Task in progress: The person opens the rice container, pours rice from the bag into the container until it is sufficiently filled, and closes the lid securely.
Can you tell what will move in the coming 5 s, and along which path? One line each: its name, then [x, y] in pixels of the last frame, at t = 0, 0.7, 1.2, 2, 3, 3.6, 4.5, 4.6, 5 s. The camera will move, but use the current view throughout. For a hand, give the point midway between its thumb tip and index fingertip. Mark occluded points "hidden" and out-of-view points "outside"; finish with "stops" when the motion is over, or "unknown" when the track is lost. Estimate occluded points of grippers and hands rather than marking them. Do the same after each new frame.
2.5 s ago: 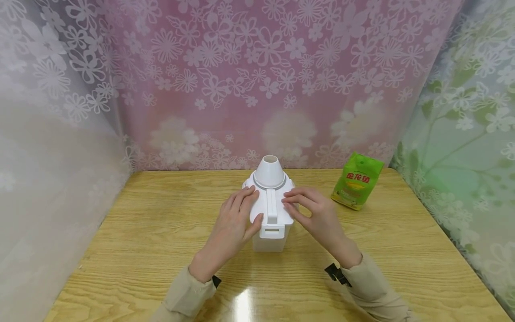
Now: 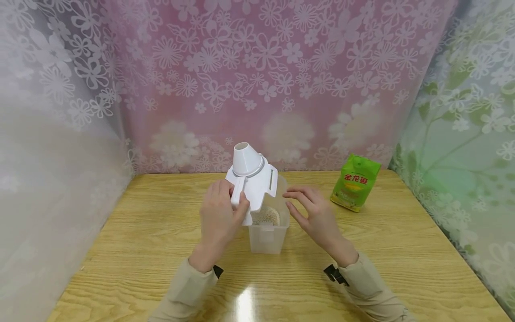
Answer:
white lid with measuring cup: [250, 183] [213, 193] [211, 207] [208, 214] [200, 213] stops
left hand: [243, 195] [207, 206] [207, 215] [208, 228] [244, 197] [257, 198] stops
right hand: [291, 200] [291, 202] [291, 202] [291, 202] [291, 202] [291, 202] [355, 168] [372, 168] [376, 175]

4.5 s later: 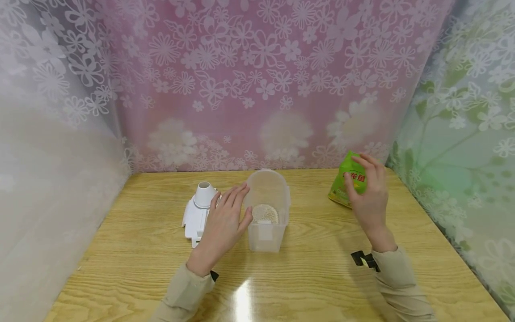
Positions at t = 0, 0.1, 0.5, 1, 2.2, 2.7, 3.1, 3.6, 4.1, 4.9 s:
green rice bag: [348, 180] [348, 180] [348, 180] [353, 181] [350, 178] [345, 169] [332, 167] [311, 174] [306, 180] [302, 187]
right hand: [354, 166] [370, 166] [373, 173] [354, 187] [349, 186] [343, 179] [330, 180] [320, 186] stops

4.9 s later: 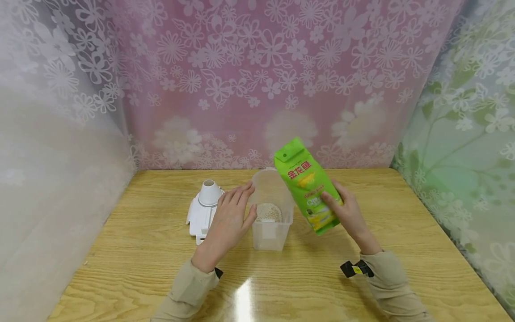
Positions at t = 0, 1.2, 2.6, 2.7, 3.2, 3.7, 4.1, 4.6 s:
right hand: [325, 189] [323, 181] [319, 179] [318, 179] [318, 178] [318, 175] stops

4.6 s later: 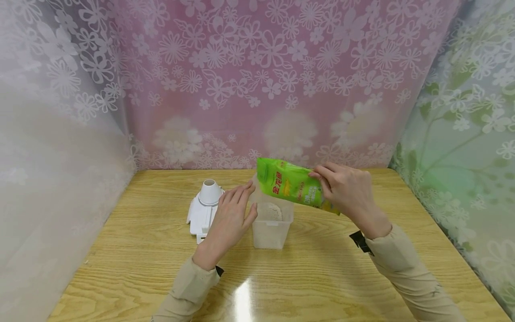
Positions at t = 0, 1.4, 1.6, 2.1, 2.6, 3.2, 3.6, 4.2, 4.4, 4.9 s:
right hand: [320, 172] [313, 173] [314, 173] [313, 174] [315, 179] [314, 179] [312, 177] stops

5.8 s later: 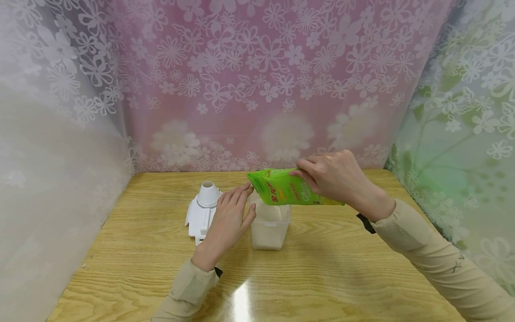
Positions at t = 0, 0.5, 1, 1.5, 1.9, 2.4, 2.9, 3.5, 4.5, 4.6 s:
green rice bag: [295, 188] [294, 185] [281, 189] [289, 175] [288, 180] [285, 181] [294, 183] [303, 183] [345, 191] [346, 193]
right hand: [308, 174] [307, 171] [303, 171] [304, 161] [303, 170] [302, 170] [317, 168] [327, 176] [368, 193] [368, 194]

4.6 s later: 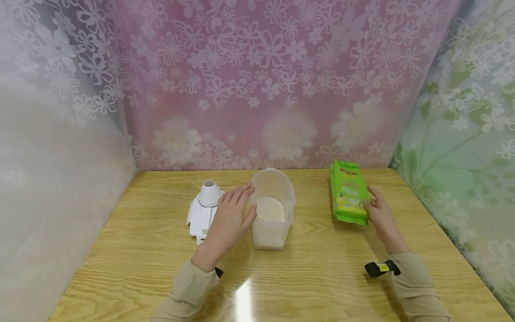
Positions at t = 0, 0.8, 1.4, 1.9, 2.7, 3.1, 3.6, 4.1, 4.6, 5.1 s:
white lid with measuring cup: [205, 211] [205, 211] [205, 211] [205, 211] [205, 211] [205, 211] [205, 211] [214, 209] [215, 203] [223, 197]
left hand: [260, 196] [260, 196] [260, 196] [260, 196] [260, 195] [242, 191] [215, 206] [210, 217] [211, 208] [216, 204]
right hand: [371, 192] [365, 186] [319, 183] [292, 202] stops

